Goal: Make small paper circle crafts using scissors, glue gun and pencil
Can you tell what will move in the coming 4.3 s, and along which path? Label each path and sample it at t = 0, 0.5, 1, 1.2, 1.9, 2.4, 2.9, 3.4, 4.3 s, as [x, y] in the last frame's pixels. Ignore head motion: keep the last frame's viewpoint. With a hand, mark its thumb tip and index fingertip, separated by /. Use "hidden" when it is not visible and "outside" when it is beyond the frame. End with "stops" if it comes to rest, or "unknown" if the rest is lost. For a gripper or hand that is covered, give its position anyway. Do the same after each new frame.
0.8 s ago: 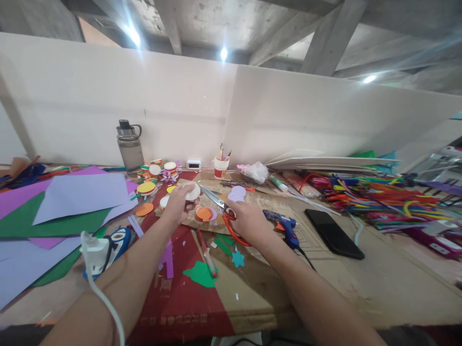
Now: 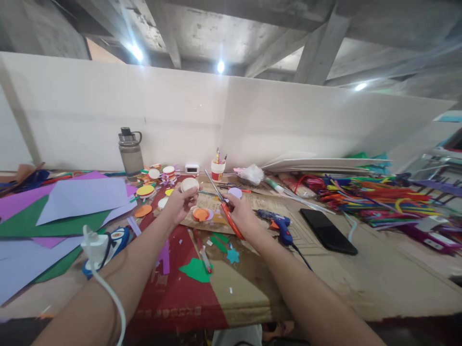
left hand: [200, 190]/[195, 186] [196, 185]/[192, 181] [195, 184]/[190, 181] [196, 184]/[192, 181] [196, 185]/[191, 180] [195, 186]/[191, 181] [193, 186]/[190, 181] [193, 186]/[187, 180] [199, 190]/[199, 186]

